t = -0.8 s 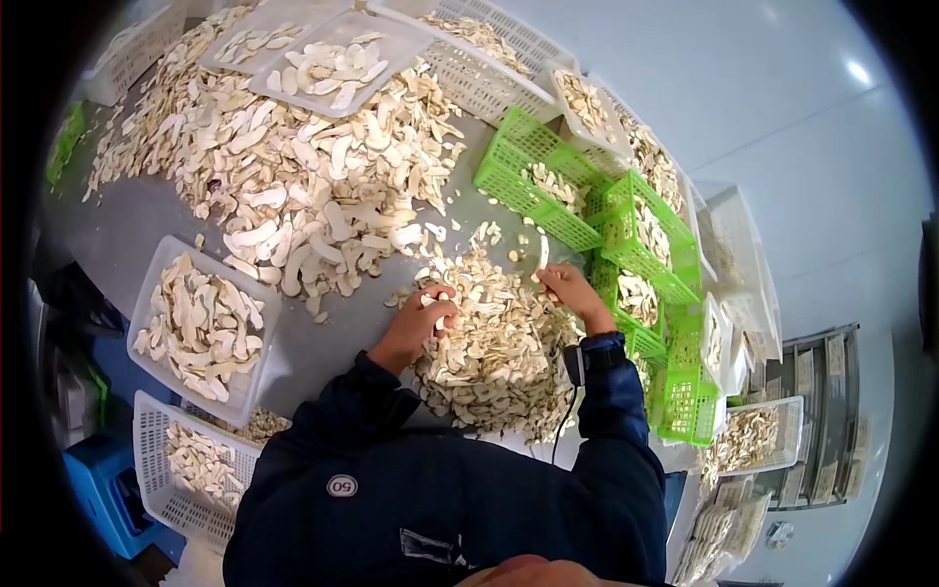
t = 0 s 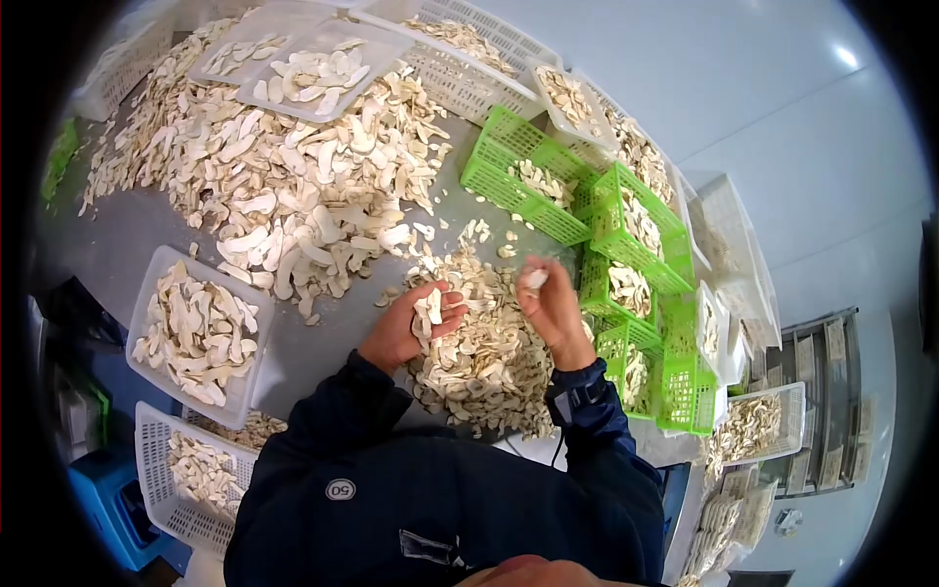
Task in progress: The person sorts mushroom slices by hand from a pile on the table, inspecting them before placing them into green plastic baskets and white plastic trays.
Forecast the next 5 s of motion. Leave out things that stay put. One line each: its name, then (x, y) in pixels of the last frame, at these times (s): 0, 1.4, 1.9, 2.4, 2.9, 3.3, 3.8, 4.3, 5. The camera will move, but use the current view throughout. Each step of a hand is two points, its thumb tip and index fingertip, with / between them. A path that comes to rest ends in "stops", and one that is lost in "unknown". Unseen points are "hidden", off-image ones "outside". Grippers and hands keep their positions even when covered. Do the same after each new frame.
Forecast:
handful of mushroom slices: (427, 314) (414, 302) (423, 303) (418, 305) (417, 305) (414, 308) (409, 302) (408, 301) (391, 290)
left hand: (431, 286)/(447, 289) (412, 273)/(426, 276) (420, 275)/(431, 275) (420, 275)/(430, 276) (417, 278)/(425, 277) (419, 278)/(424, 277) (407, 273)/(415, 270) (408, 273)/(415, 271) (386, 261)/(396, 259)
right hand: (551, 261)/(531, 260) (506, 268)/(509, 261) (476, 289)/(474, 280) (479, 285)/(482, 281) (488, 265)/(489, 258) (490, 277)/(488, 268) (481, 271)/(473, 257) (471, 316)/(475, 311) (477, 279)/(479, 275)

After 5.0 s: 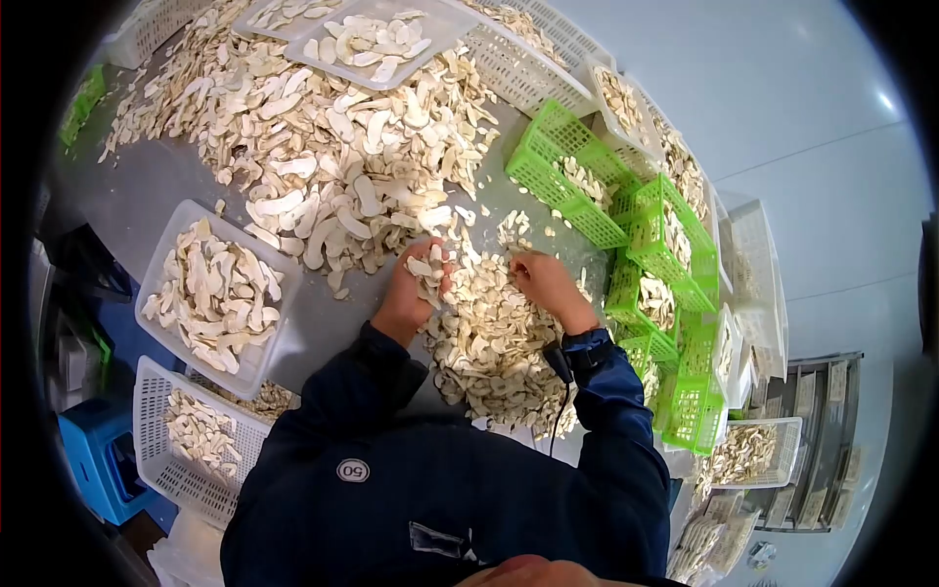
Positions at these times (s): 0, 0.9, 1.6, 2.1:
right hand: (515, 273)/(517, 268) (561, 221)/(556, 210) (570, 273)/(566, 263) (601, 399)/(598, 391)

